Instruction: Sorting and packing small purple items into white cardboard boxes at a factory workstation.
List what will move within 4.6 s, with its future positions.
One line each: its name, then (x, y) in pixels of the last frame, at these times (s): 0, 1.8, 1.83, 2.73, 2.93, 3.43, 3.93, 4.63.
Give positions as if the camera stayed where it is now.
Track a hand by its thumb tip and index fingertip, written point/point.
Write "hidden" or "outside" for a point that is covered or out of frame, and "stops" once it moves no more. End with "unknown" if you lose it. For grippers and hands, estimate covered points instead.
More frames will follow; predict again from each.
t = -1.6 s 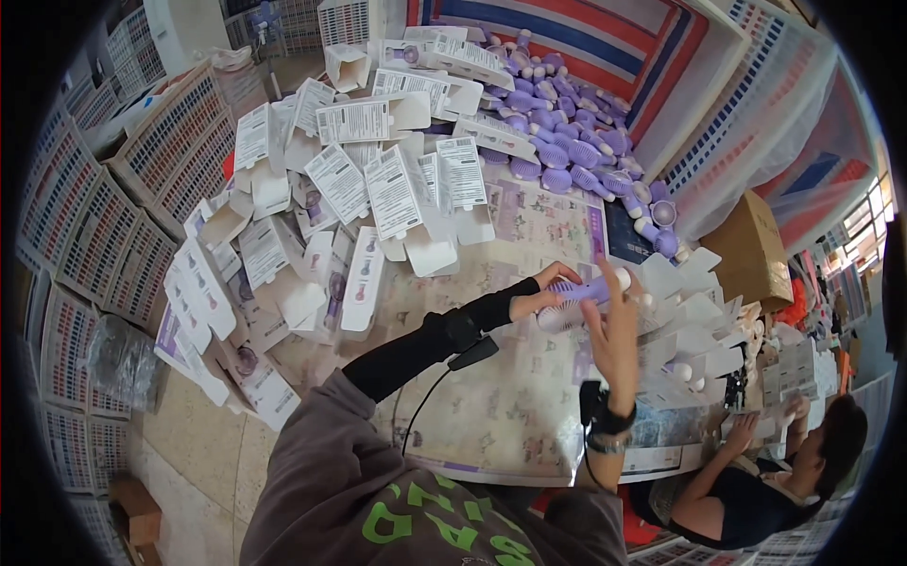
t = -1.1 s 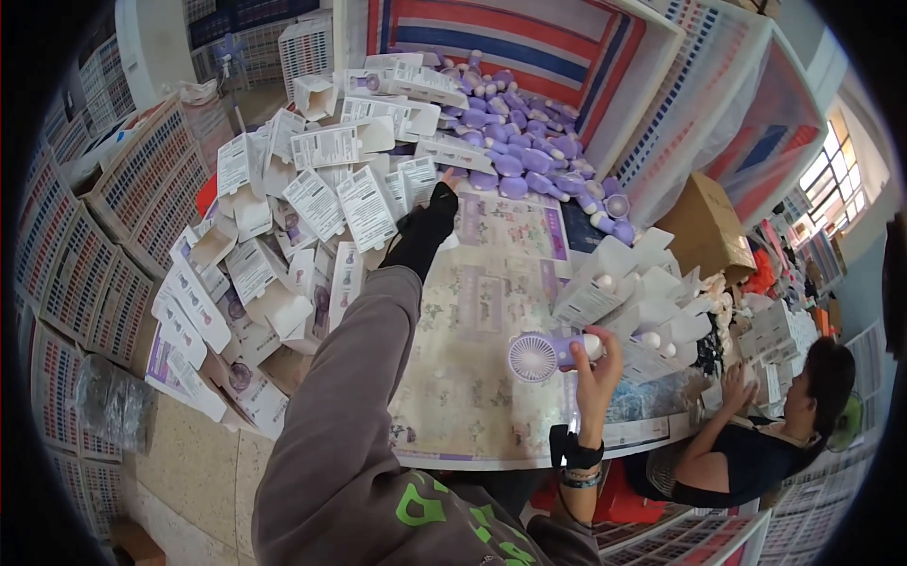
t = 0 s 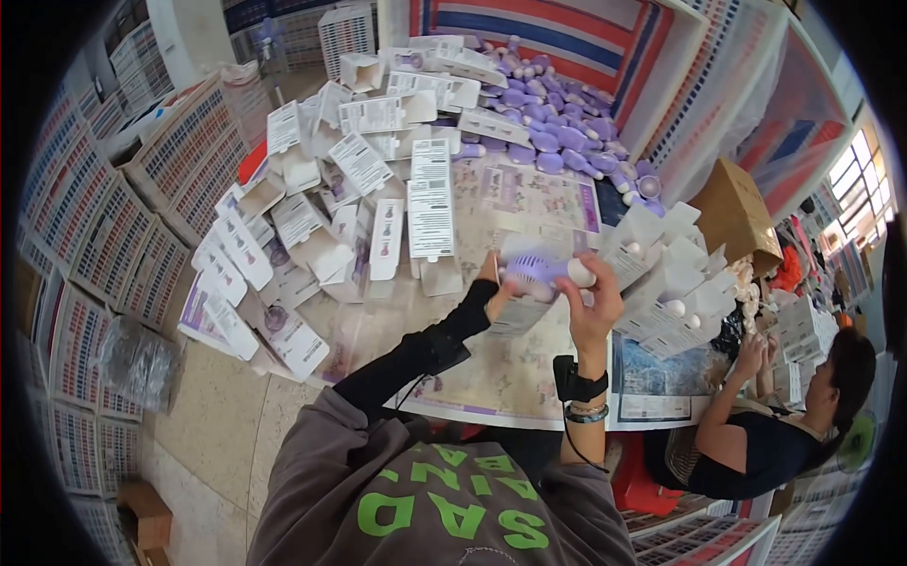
white cardboard box: (519, 300) (620, 260) (624, 253) stops
white cardboard box: (431, 231) (431, 231) (431, 231) (513, 283) (485, 282) (487, 286) (494, 300) (527, 344)
white cardboard box: (385, 243) (364, 263) (359, 265) (474, 222) (443, 215) (463, 232) stops
purple handheld fan: hidden hidden hidden hidden hidden (545, 171) (556, 249) (535, 342)
left hand: (519, 284)/(511, 261) (349, 260)/(351, 240) (350, 261)/(351, 239) (461, 203)/(450, 173) (447, 235)/(415, 203) (491, 328)/(481, 291) (458, 355)/(468, 289) (518, 371)/(520, 309)
right hand: (563, 278)/(584, 258) (612, 284)/(631, 266) (573, 285)/(585, 258) (535, 245)/(532, 233) (529, 217)/(529, 207) (523, 180)/(541, 167) (551, 239)/(557, 204) (545, 346)/(539, 331)

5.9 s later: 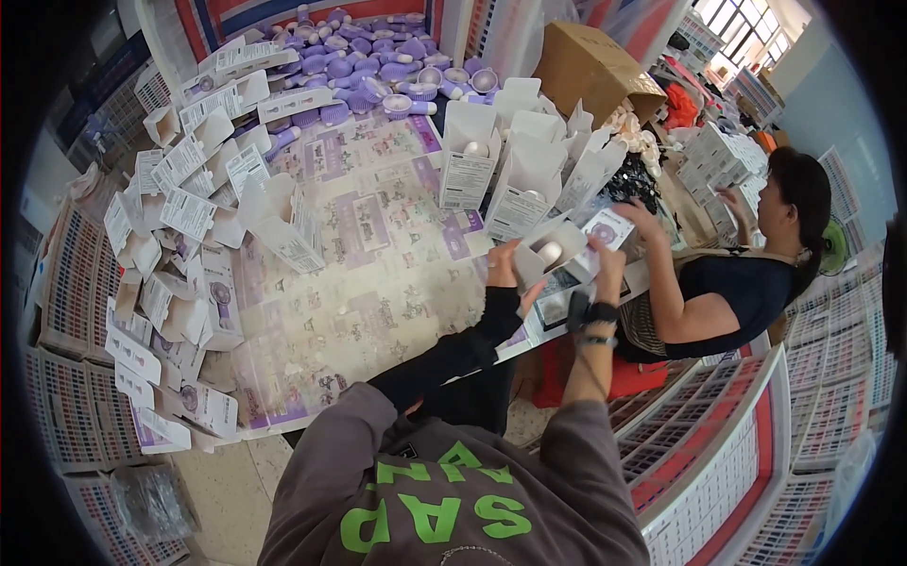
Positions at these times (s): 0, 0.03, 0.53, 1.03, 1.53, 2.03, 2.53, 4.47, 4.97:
white cardboard box: (550, 252) (555, 251) (608, 208) (603, 224) (603, 224) (603, 224) (603, 224) hidden hidden
white cardboard box: (283, 224) (283, 224) (283, 224) (283, 224) (309, 206) (307, 250) (307, 242) (483, 160) (483, 160)
purple handheld fan: (548, 253) (555, 253) (605, 207) hidden hidden hidden hidden hidden hidden
purple handheld fan: hidden hidden hidden hidden (444, 102) (436, 109) (386, 122) (488, 154) (488, 154)
left hand: (544, 283)/(517, 243) (549, 281)/(523, 241) (600, 235)/(586, 201) (543, 312)/(552, 279) (341, 228)/(296, 221) (324, 288)/(297, 254) (330, 289)/(291, 250) (296, 198)/(285, 174) (290, 205)/(300, 198)
right hand: (594, 238)/(601, 237) (591, 241)/(599, 241) (619, 227)/(660, 233) (574, 305)/(586, 289) (422, 116)/(447, 97) (439, 106)/(463, 116) (381, 135)/(387, 114) (453, 173)/(457, 136) (311, 150)/(303, 128)

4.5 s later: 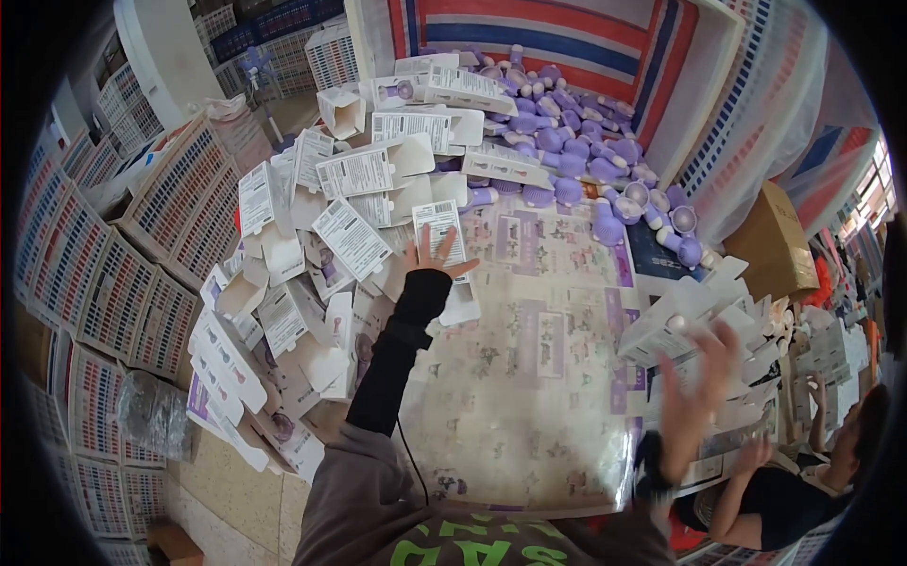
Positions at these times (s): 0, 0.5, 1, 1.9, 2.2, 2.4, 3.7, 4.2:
white cardboard box: (442, 245) (435, 252) (521, 299) (526, 437) (542, 438) (564, 430) hidden hidden
white cardboard box: (357, 243) (357, 243) (357, 243) (357, 243) (357, 243) (357, 243) (444, 356) (490, 363)
purple handheld fan: (479, 197) (476, 207) (625, 265) (535, 425) hidden hidden hidden hidden
purple handheld fan: (607, 224) (607, 224) (607, 224) (607, 224) (607, 224) (607, 224) (595, 219) (597, 337)
left hand: (466, 276)/(461, 242) (454, 277)/(467, 273) (519, 320)/(489, 257) (549, 400)/(496, 356) (572, 412)/(518, 361) (564, 416)/(516, 364) (474, 389)/(412, 336) (514, 391)/(446, 354)
right hand: (662, 360)/(686, 333) (488, 219)/(486, 191) (633, 291)/(656, 261) (568, 404)/(550, 395) (539, 415)/(533, 404) (549, 419)/(556, 407) (573, 227)/(596, 215) (604, 339)/(600, 297)

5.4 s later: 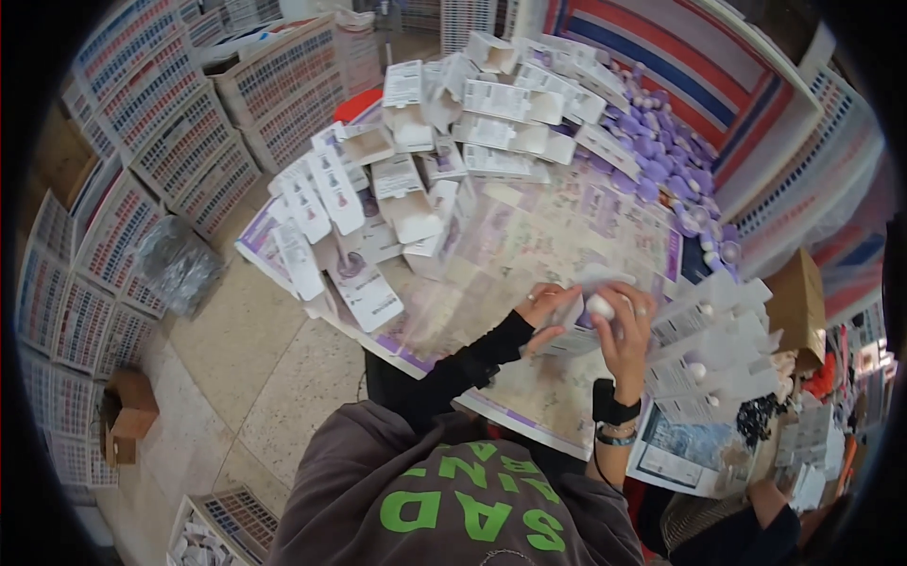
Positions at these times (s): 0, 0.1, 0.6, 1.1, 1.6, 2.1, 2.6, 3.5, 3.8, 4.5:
white cardboard box: (585, 320) (582, 317) (656, 310) (688, 332) hidden hidden hidden hidden hidden hidden
white cardboard box: (444, 226) (444, 226) (440, 206) (579, 223) (587, 229) (595, 236) (598, 245) (567, 308) (591, 303) (593, 330)
white cardboard box: (608, 150) (608, 150) (608, 150) (608, 150) (608, 150) (600, 167) (626, 219) stops
purple handheld fan: hidden hidden hidden hidden (646, 198) (631, 226) (627, 236) (608, 277) (614, 258) (651, 292)
left hand: (559, 329)/(575, 289) (547, 324)/(564, 289) (452, 217)/(433, 184) (580, 245)/(557, 218) (581, 255)/(567, 223) (562, 247)/(583, 217) (569, 276)/(579, 222) (580, 330)/(545, 278) (570, 324)/(548, 269) (593, 327)/(608, 287)
right hand: (599, 314)/(603, 297) (599, 320)/(603, 308) (630, 338)/(642, 320) (686, 355)/(708, 337) (634, 192)/(644, 184) (618, 214)/(618, 199) (628, 278)/(642, 234) (623, 280)/(628, 248) (633, 266)/(637, 237) (685, 309)/(705, 288)

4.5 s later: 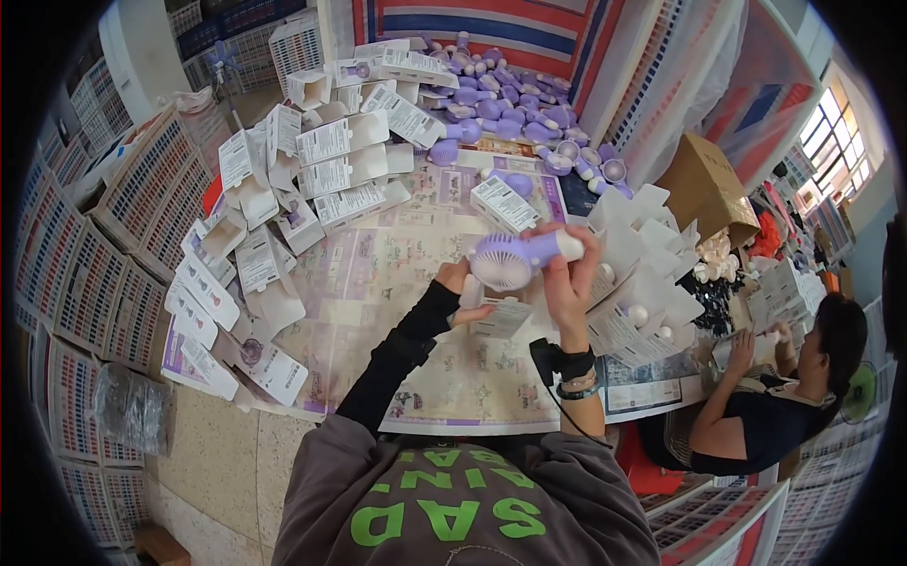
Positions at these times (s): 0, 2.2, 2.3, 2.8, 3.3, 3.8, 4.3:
white cardboard box: (505, 204) (505, 204) (505, 204) (500, 225) (477, 331) (466, 365) (453, 327)
purple handheld fan: (517, 184) (522, 184) (485, 170) (565, 146) (508, 300) (487, 312) (469, 306)
left hand: (492, 309)/(490, 265) (436, 238)/(453, 203) (452, 230)/(465, 216) (518, 238)/(532, 224) (496, 336)/(457, 273) (499, 350)/(438, 295) (497, 344)/(432, 293)
right hand: (567, 257)/(579, 226) (505, 180)/(506, 164) (470, 172)/(473, 157) (580, 141)/(608, 111) (538, 334)/(565, 317) (523, 341)/(508, 296) (505, 313)/(489, 276)

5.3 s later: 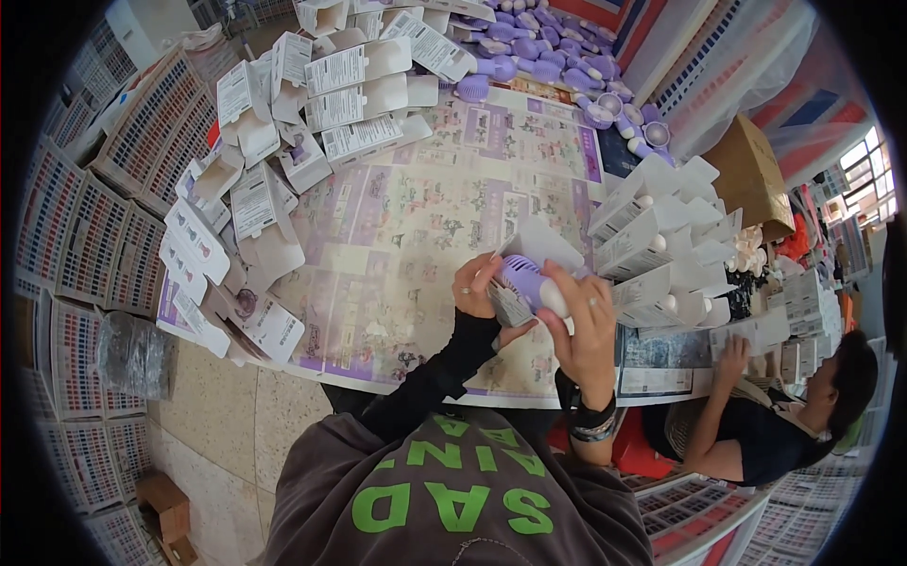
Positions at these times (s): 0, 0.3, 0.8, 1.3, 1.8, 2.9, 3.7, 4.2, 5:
white cardboard box: (531, 276) (532, 278) (497, 275) (596, 285) (618, 285) hidden hidden hidden hidden
white cardboard box: (262, 317) (262, 317) (262, 317) (262, 317) (339, 300) (416, 95) (463, 211) (498, 234) (648, 149)
white cardboard box: (429, 45) (429, 45) (429, 45) (429, 45) (429, 45) (429, 45) (429, 45) (429, 45) (404, 67)
purple handheld fan: (473, 86) (473, 86) (473, 86) (473, 86) (473, 86) (508, 147) (487, 187) (519, 220) hidden
left hand: (528, 309)/(496, 260) (528, 316)/(502, 261) (526, 315)/(495, 260) (322, 321)/(341, 303) (355, 278)/(368, 261) (445, 155)/(453, 127) (479, 223)/(467, 177) (467, 204)/(467, 158) (457, 62)/(457, 56)
right hand: (538, 311)/(552, 268) (530, 294)/(528, 257) (516, 320)/(528, 285) (626, 284)/(635, 278) (635, 285)/(649, 270) (497, 153)/(505, 131) (514, 199)/(511, 160) (512, 241)/(506, 228) (618, 201)/(626, 196)

